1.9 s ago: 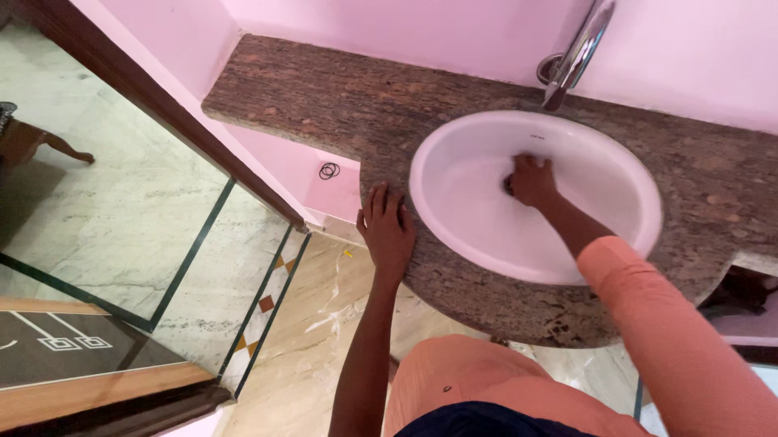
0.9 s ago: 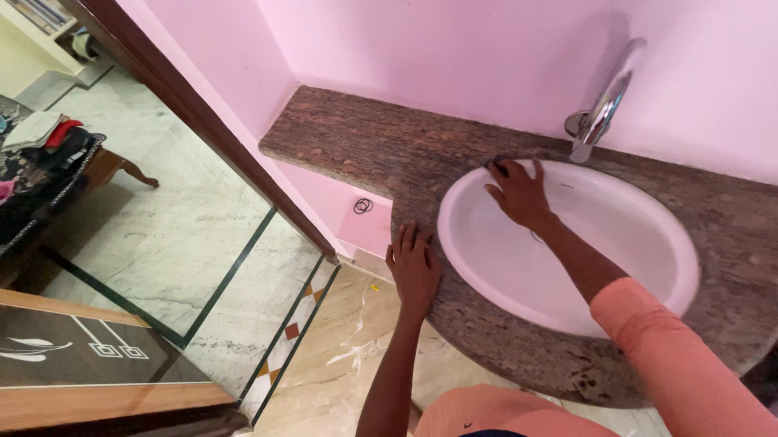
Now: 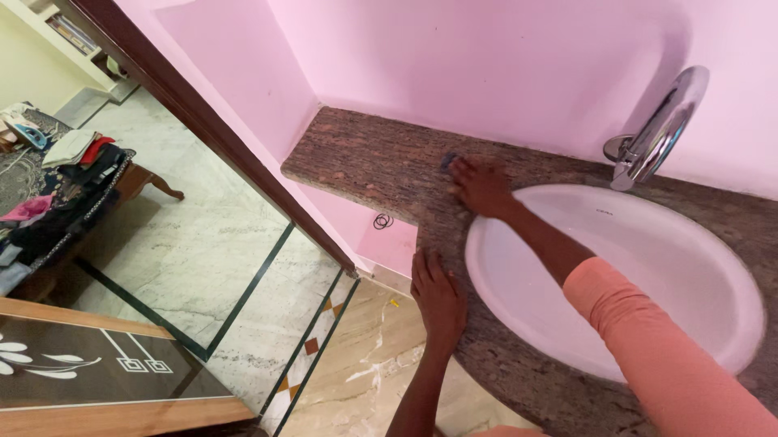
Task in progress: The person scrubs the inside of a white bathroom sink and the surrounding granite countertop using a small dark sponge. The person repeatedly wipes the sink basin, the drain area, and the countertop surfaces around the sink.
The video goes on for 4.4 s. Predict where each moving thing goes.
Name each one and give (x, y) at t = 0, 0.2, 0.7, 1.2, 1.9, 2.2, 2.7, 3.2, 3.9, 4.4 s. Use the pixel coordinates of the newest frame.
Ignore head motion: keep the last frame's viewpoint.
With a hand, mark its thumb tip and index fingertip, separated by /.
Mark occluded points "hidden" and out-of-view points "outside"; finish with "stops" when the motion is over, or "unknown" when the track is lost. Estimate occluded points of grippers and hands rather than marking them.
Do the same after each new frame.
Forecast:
small dark blue scrub sponge: (450, 163) (517, 152) outside (657, 189) (752, 346) (716, 350) (587, 194) (487, 285) (479, 276) (636, 208)
left hand: (450, 272)/(432, 249) (463, 271)/(437, 251) (465, 277)/(438, 252) (460, 286)/(435, 259) (465, 285)/(439, 259) (466, 285)/(443, 259) (465, 287)/(440, 266) (448, 281)/(446, 259) (453, 274)/(447, 250) (456, 275)/(451, 256)
right hand: (451, 189)/(453, 165) (509, 180)/(518, 155) (726, 237)/outside (626, 225)/(655, 191) (742, 367)/(774, 361) (730, 367)/(731, 360) (607, 223)/(594, 193) (522, 320)/(491, 302) (525, 309)/(485, 291) (639, 239)/(642, 209)

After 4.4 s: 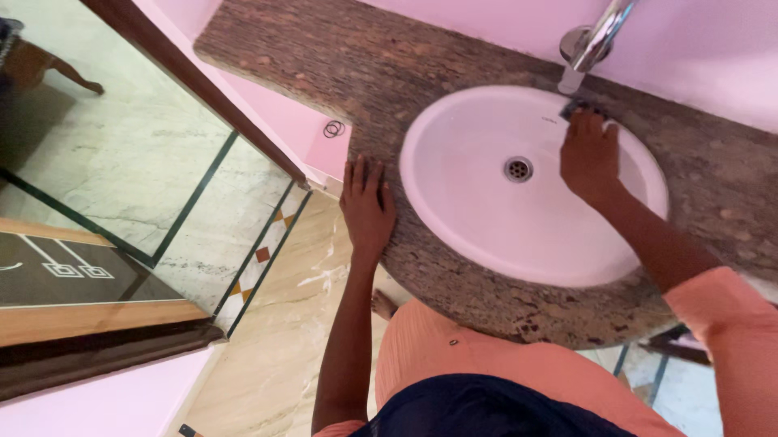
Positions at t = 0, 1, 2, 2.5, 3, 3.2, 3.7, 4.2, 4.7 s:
small dark blue scrub sponge: (576, 112) (502, 135) (537, 169) (536, 156) (447, 143) (448, 206) (414, 150) (522, 160) (543, 204)
left hand: (384, 184)/(379, 164) (381, 182)/(380, 161) (414, 124)/(415, 88) (423, 96)/(429, 59) (414, 100)/(434, 68) (411, 108)/(436, 78) (403, 110)/(429, 89) (410, 113)/(438, 88) (409, 112)/(436, 87)
right hand: (573, 145)/(581, 113) (497, 157)/(501, 140) (498, 187)/(527, 169) (506, 178)/(530, 164) (424, 149)/(448, 145) (438, 205)/(450, 222) (405, 151)/(408, 173) (487, 161)/(504, 176) (494, 202)/(538, 199)

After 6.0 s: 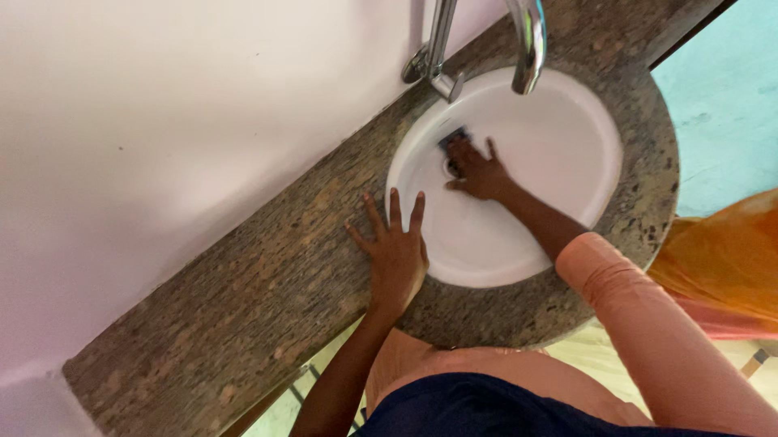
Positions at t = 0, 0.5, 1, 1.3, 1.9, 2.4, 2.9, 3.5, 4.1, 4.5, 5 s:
small dark blue scrub sponge: (455, 142) (457, 205) (414, 184) (438, 154) (453, 265) (494, 241) (592, 145) (448, 64) (342, 192) (315, 168) (329, 152)
left hand: (418, 236)/(420, 194) (425, 231)/(425, 194) (425, 232)/(426, 199) (425, 234)/(424, 207) (438, 232)/(438, 208) (473, 251)/(476, 222) (480, 266)/(480, 236) (460, 261)/(454, 229) (389, 191)/(363, 180) (366, 170)/(333, 163) (382, 163)/(352, 139)
right hand: (447, 188)/(452, 146) (466, 232)/(458, 205) (416, 226)/(408, 200) (439, 201)/(435, 160) (471, 300)/(458, 277) (488, 263)/(495, 251) (570, 181)/(594, 154) (433, 130)/(441, 82) (432, 174)/(412, 157) (472, 168)/(460, 157) (470, 182)/(456, 172)

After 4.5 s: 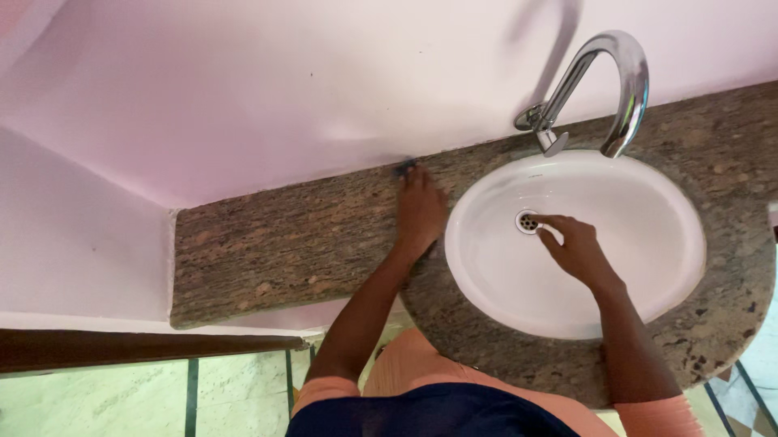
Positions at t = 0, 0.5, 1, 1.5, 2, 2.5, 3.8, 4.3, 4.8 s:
small dark blue scrub sponge: (406, 169) (423, 161) (411, 184) (343, 231) (449, 154) (352, 230) (569, 138) (738, 189) (761, 211)
left hand: (445, 189)/(423, 173) (461, 190)/(447, 160) (452, 209)/(429, 182) (400, 249)/(366, 224) (487, 182)/(468, 156) (408, 260)/(374, 227) (474, 229)/(449, 196) (467, 228)/(447, 195) (468, 218)/(446, 182)
right hand: (539, 232)/(533, 218) (531, 244)/(525, 231) (523, 250)/(516, 237) (520, 252)/(512, 237) (524, 258)/(518, 242) (520, 254)/(511, 239) (562, 162)/(566, 157) (699, 199)/(725, 187) (726, 225)/(752, 213)

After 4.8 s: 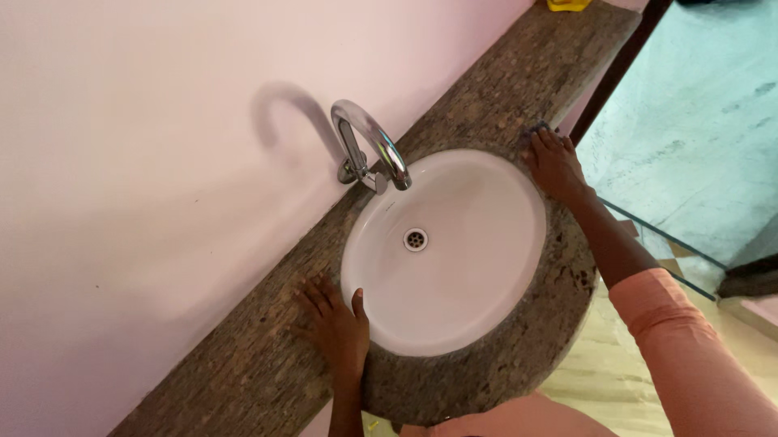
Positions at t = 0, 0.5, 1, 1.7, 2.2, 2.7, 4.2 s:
small dark blue scrub sponge: (539, 130) (416, 129) (536, 128) (381, 205) (437, 155) (492, 314) (333, 338)
left hand: (358, 289)/(319, 275) (374, 289)/(332, 278) (371, 291)/(335, 283) (371, 289)/(334, 281) (368, 290)/(336, 286) (355, 294)/(334, 285) (304, 340)/(286, 329)
right hand: (529, 153)/(536, 133) (409, 163)/(411, 135) (528, 157)/(529, 133) (396, 239)/(375, 213) (452, 179)/(434, 158) (528, 327)/(499, 324) (369, 366)/(343, 346)

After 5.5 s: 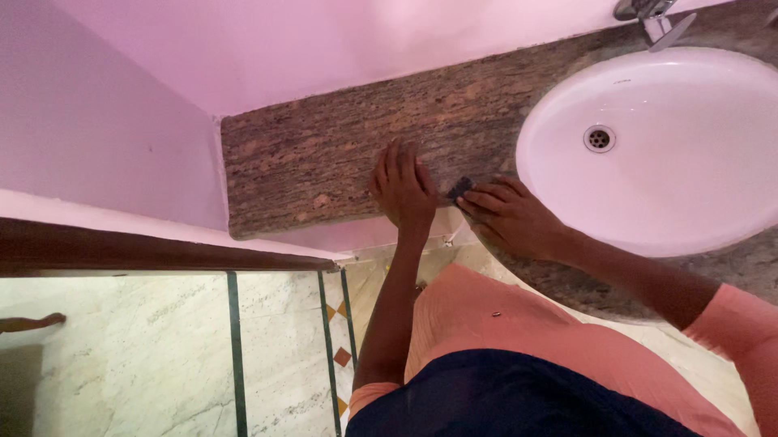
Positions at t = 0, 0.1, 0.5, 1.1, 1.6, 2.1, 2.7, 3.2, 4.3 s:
small dark blue scrub sponge: (459, 189) (447, 169) (444, 68) (452, 94) (552, 48) (470, 173) (473, 70) (606, 269) (675, 143)
left hand: (417, 161)/(410, 142) (417, 162)/(410, 144) (412, 165)/(406, 149) (415, 172)/(414, 158) (414, 172)/(413, 160) (422, 170)/(422, 156) (431, 181)/(432, 168) (470, 199)/(476, 179) (680, 132)/(667, 131)
right hand: (475, 224)/(460, 194) (466, 207)/(452, 178) (441, 110)/(441, 74) (455, 138)/(452, 104) (527, 86)/(541, 55) (481, 207)/(470, 182) (448, 121)/(471, 77) (607, 280)/(608, 277) outside

